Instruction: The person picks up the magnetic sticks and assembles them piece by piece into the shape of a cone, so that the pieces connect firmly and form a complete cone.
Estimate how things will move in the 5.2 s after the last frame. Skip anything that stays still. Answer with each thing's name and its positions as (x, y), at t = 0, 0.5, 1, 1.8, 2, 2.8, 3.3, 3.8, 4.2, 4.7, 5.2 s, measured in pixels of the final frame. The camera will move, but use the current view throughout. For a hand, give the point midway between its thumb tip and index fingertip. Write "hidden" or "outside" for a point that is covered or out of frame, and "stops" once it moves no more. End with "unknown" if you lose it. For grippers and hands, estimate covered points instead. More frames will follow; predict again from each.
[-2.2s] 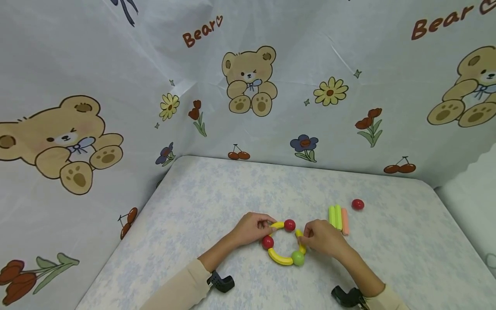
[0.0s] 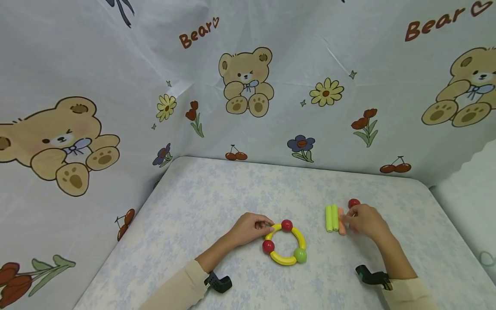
peach magnetic stick: (342, 220) (343, 222) (344, 222) (342, 212) (339, 211) (314, 208) (299, 212) (291, 213) (291, 213) (291, 214) (296, 214)
right hand: (349, 222) (348, 225) (349, 228) (348, 215) (344, 213) (319, 211) (302, 216) (294, 216) (294, 217) (294, 228) (299, 229)

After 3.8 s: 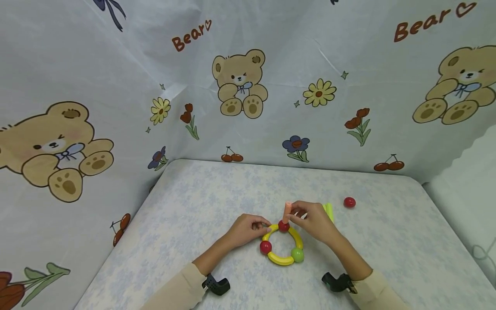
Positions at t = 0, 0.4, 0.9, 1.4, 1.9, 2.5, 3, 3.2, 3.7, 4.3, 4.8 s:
peach magnetic stick: (287, 213) (287, 213) (287, 214) (293, 214) (299, 221) (299, 230) (300, 233) (298, 236) (296, 240) (303, 247) (303, 247)
left hand: (275, 230) (275, 231) (274, 239) (271, 232) (271, 227) (267, 224) (264, 231) (266, 228) (269, 229) (274, 229) (275, 229)
right hand: (290, 216) (290, 217) (290, 228) (295, 228) (299, 232) (298, 242) (299, 246) (298, 246) (297, 252) (323, 229) (340, 217)

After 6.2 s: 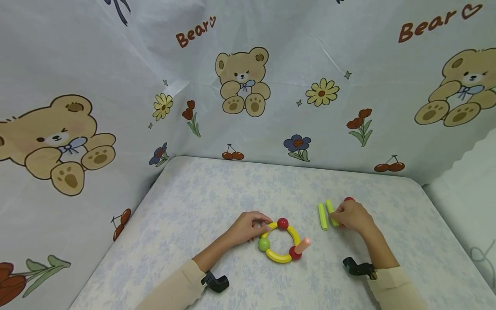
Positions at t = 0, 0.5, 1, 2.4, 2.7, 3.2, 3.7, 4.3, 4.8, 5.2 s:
yellow magnetic ring with red and green balls: (281, 242) (281, 242) (281, 242) (281, 242) (281, 242) (281, 242) (279, 241) (278, 237) (275, 234) (275, 233)
peach magnetic stick: (303, 245) (303, 245) (303, 245) (303, 245) (303, 245) (303, 246) (296, 248) (284, 246) (270, 242) (269, 240)
lime green magnetic stick: (332, 213) (322, 204) (305, 206) (286, 212) (285, 212) (285, 212) (289, 212) (295, 214) (296, 218) (296, 218)
left hand: (275, 227) (275, 227) (275, 227) (276, 227) (275, 227) (273, 235) (268, 231) (267, 223) (267, 217) (264, 220)
right hand: (339, 220) (326, 210) (309, 211) (290, 218) (291, 218) (291, 225) (293, 226) (296, 228) (295, 233) (295, 232)

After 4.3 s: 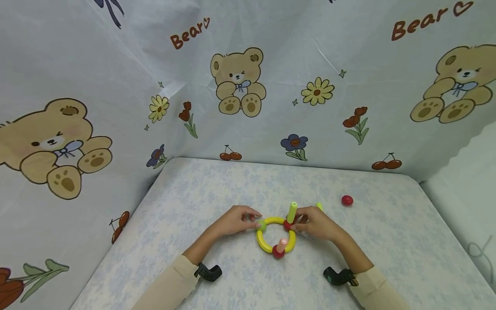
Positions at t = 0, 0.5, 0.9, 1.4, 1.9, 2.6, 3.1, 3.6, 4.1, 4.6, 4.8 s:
peach magnetic stick: (282, 245) (268, 241) (267, 240) (258, 235) (257, 229) stops
lime green magnetic stick: (292, 213) (293, 217) (294, 217) (293, 226) (295, 230) (295, 234) stops
right hand: (294, 228) (292, 232) (293, 231) (292, 238) (296, 242) (296, 243) (299, 244) (319, 211) (325, 217) (325, 221) (322, 221)

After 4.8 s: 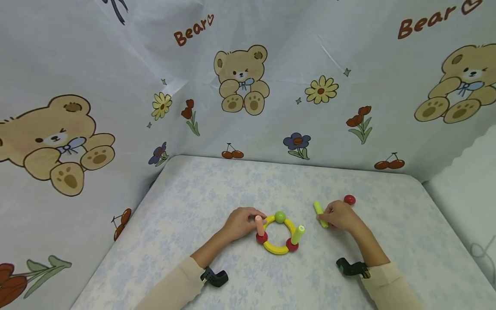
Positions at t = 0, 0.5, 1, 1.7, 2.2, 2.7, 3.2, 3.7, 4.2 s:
lime green magnetic stick: (320, 214) (309, 204) (299, 198) (285, 203) (283, 207) stops
right hand: (325, 221) (312, 210) (302, 203) (289, 209) (286, 213) (291, 209) (319, 191) (348, 184) (353, 194)

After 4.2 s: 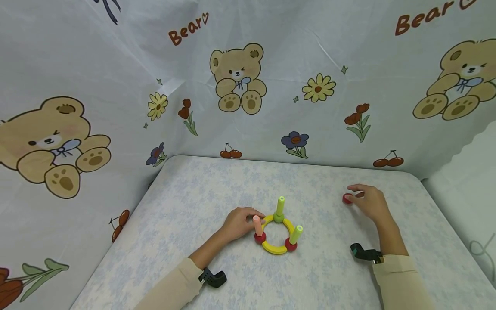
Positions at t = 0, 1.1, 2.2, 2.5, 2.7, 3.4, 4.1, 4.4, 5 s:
red magnetic ball: (347, 198) (328, 189) (299, 191) (291, 193) (289, 194) (284, 195) (285, 196) (283, 198) (280, 207)
left hand: (267, 221) (267, 220) (267, 221) (268, 221) (268, 221) (268, 220) (262, 229) (266, 228) (273, 227)
right hand: (351, 193) (330, 189) (303, 191) (296, 193) (293, 194) (289, 195) (289, 197) (287, 198) (283, 208)

